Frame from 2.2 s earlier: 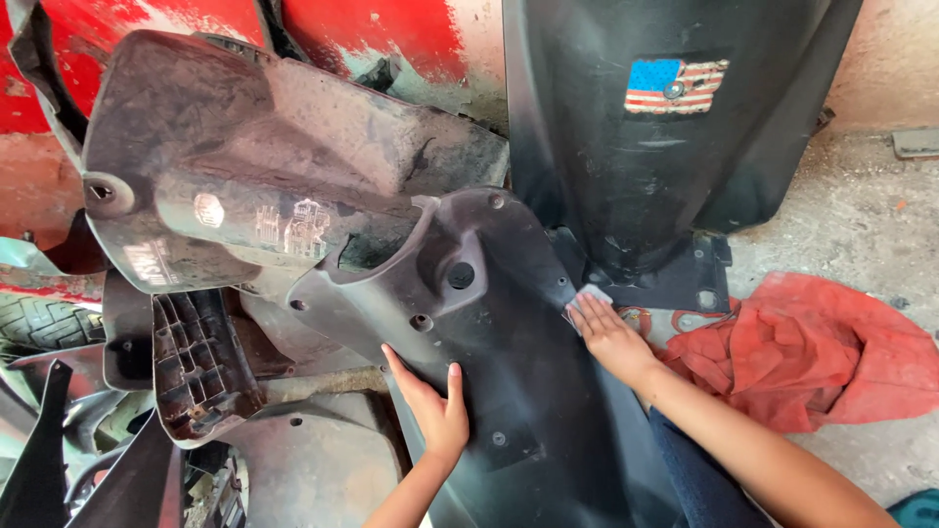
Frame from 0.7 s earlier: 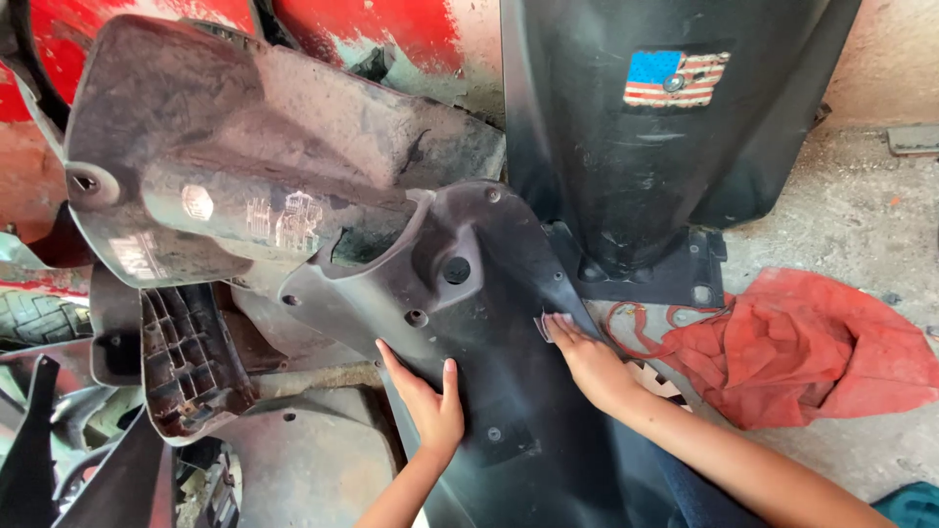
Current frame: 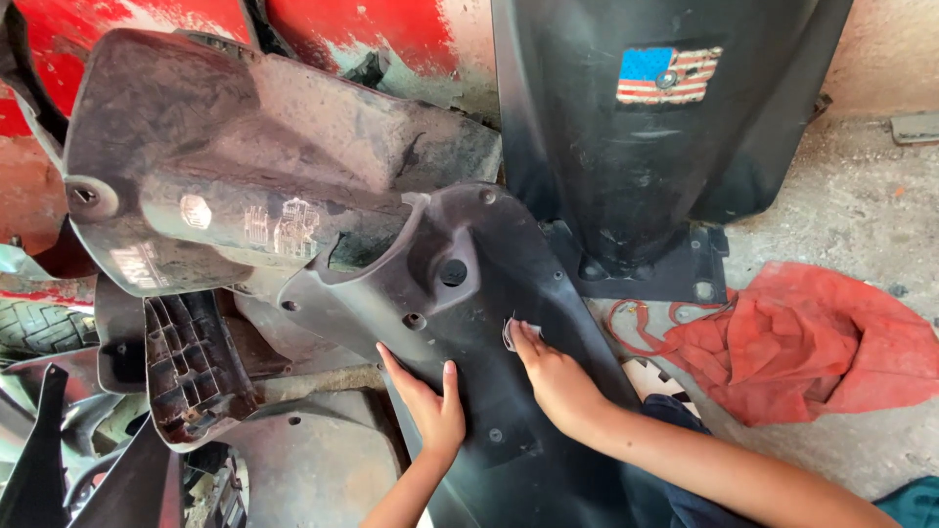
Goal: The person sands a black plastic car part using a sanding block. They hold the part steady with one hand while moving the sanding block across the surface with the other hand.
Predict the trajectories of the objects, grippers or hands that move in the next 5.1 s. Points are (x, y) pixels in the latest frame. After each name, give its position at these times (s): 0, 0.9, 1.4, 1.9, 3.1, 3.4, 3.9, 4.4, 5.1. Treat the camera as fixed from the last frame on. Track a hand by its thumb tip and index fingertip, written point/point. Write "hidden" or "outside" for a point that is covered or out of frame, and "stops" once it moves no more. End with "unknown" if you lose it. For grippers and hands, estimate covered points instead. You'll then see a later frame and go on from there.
small grey sandpaper pad: (518, 334) (531, 322) (518, 345) (538, 333) (535, 396) (517, 410) (492, 385) (497, 388) (562, 370)
left hand: (452, 364)/(382, 346) (450, 370)/(380, 352) (448, 370)/(378, 353) (449, 372)/(378, 354) (471, 439)/(416, 423) stops
right hand: (545, 359)/(523, 323) (548, 358)/(530, 318) (546, 374)/(519, 333) (552, 378)/(527, 337) (540, 404)/(547, 381) (504, 432)/(509, 406) (485, 417)/(483, 379) (489, 406)/(491, 373) (550, 383)/(554, 361)

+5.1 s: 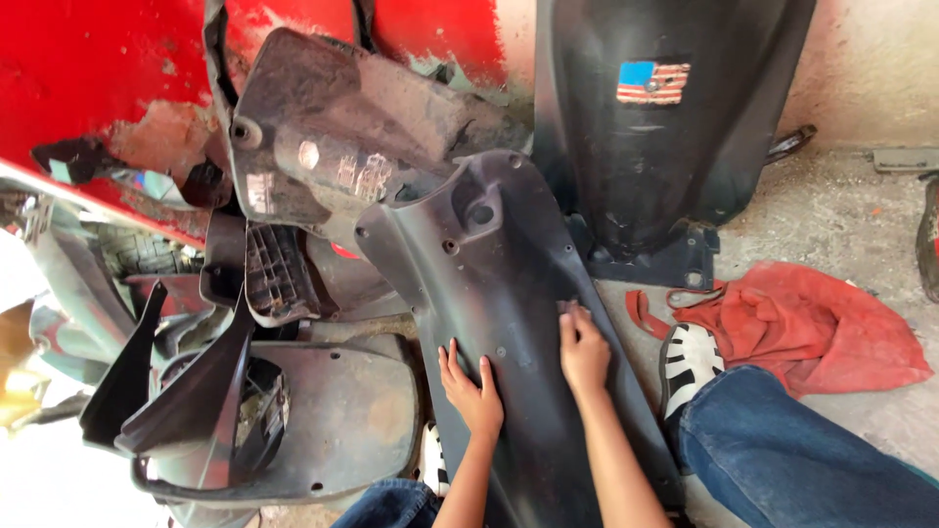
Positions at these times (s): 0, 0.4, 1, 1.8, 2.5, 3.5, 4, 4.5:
small grey sandpaper pad: (569, 309) (566, 302) (520, 302) (529, 308) (582, 329) (514, 330) (517, 321) (531, 290)
right hand: (558, 318)/(563, 304) (558, 308)/(561, 295) (511, 315)/(518, 297) (520, 319)/(524, 302) (567, 335)/(575, 323) (520, 344)/(523, 327) (508, 334)/(509, 315) (514, 311)/(519, 301)

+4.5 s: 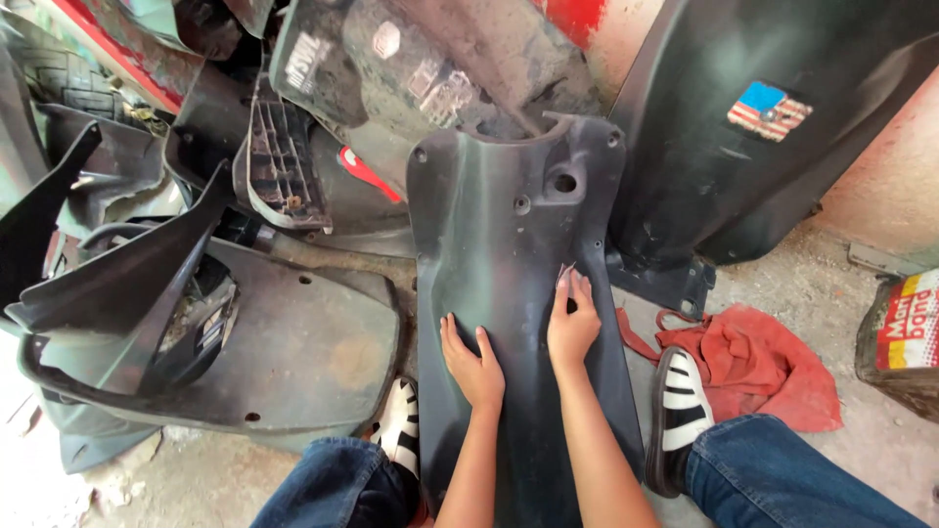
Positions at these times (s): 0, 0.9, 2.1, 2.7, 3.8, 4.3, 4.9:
small grey sandpaper pad: (568, 274) (542, 277) (537, 286) (547, 278) (508, 264) (511, 260) (523, 239)
right hand: (544, 291)/(550, 281) (520, 296)/(528, 273) (519, 298)/(529, 279) (515, 303)/(520, 284) (493, 294)/(491, 271) (518, 287)/(503, 268) (532, 278)/(511, 266)

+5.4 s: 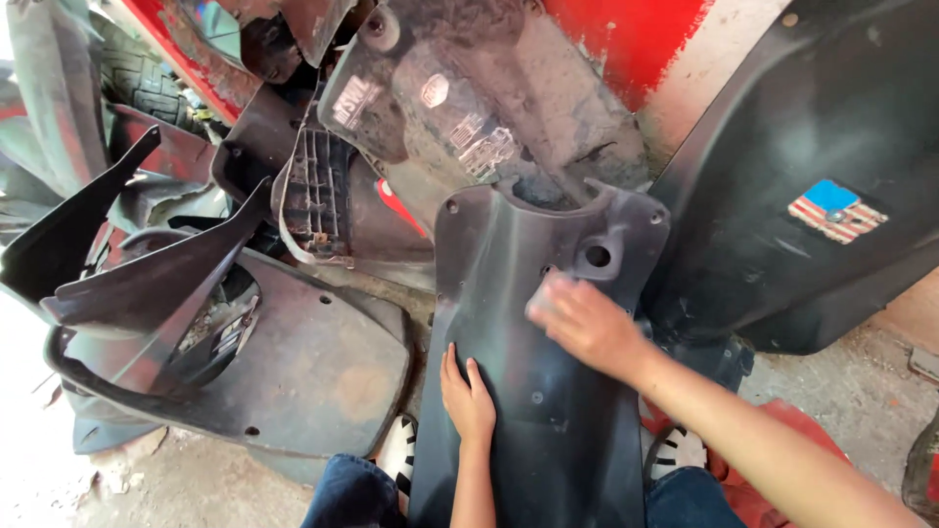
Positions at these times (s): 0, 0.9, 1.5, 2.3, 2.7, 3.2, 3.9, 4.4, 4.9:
small grey sandpaper pad: (547, 298) (504, 285) (498, 282) (488, 337) (482, 330) (484, 316) (476, 294) (473, 297) (472, 284)
left hand: (468, 362)/(449, 346) (464, 359)/(446, 346) (464, 357)/(447, 345) (457, 361)/(445, 345) (449, 364)/(442, 350) (449, 366)/(443, 352) (453, 367)/(445, 354) stops
right hand: (550, 336)/(532, 314) (516, 316)/(497, 292) (506, 329)/(486, 306) (488, 362)/(479, 348) (483, 357)/(474, 338) (482, 341)/(478, 322) (479, 318)/(480, 301) (472, 325)/(475, 317) (472, 319)/(474, 304)

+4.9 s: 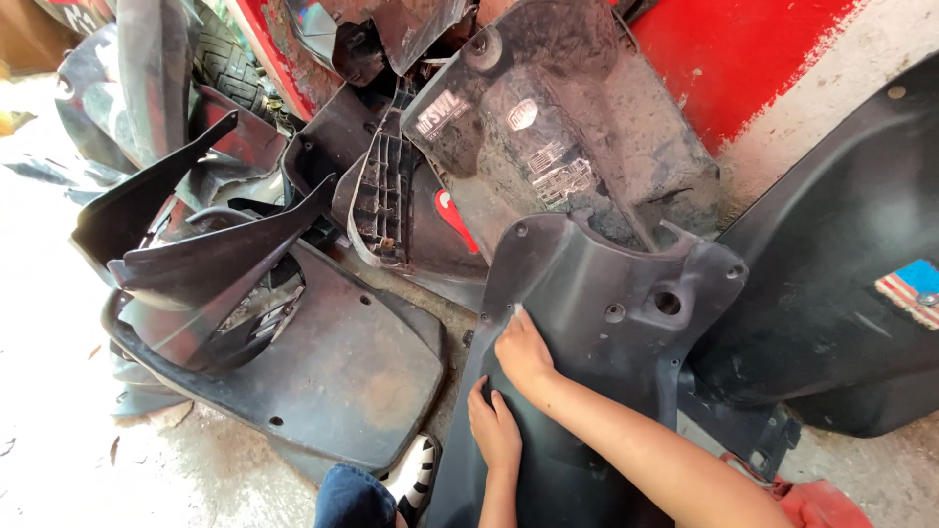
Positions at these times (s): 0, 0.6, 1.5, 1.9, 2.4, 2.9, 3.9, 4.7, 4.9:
small grey sandpaper pad: (518, 311) (513, 303) (524, 319) (533, 298) (558, 268) (580, 228) (522, 335) (545, 345) (586, 278)
right hand: (514, 347)/(517, 331) (505, 343)/(510, 334) (523, 351)/(526, 345) (535, 330)/(533, 306) (551, 304)/(547, 278) (564, 269)/(562, 237) (526, 361)/(522, 343) (552, 376)/(542, 348) (572, 334)/(562, 306)

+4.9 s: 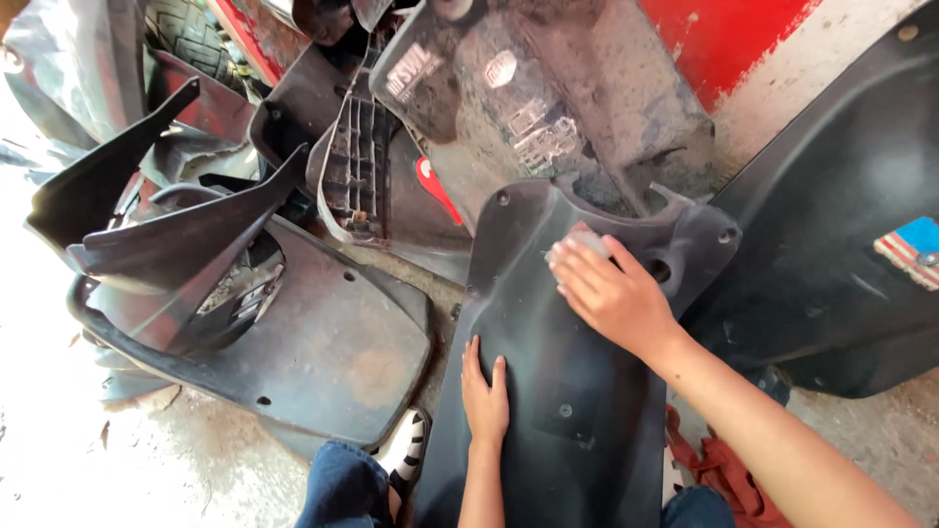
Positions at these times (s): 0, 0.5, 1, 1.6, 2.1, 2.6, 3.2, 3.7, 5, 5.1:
small grey sandpaper pad: (577, 243) (564, 245) (540, 297) (569, 248) (593, 236) (604, 245) (582, 310) (589, 298) (626, 239) (648, 218)
right hand: (562, 303)/(551, 274) (553, 298)/(542, 271) (545, 335)/(534, 311) (567, 298)/(556, 282) (579, 296)/(566, 277) (593, 301)/(582, 285) (589, 337)/(575, 321) (600, 332)/(588, 321) (623, 273)/(602, 246) (641, 255)/(622, 225)

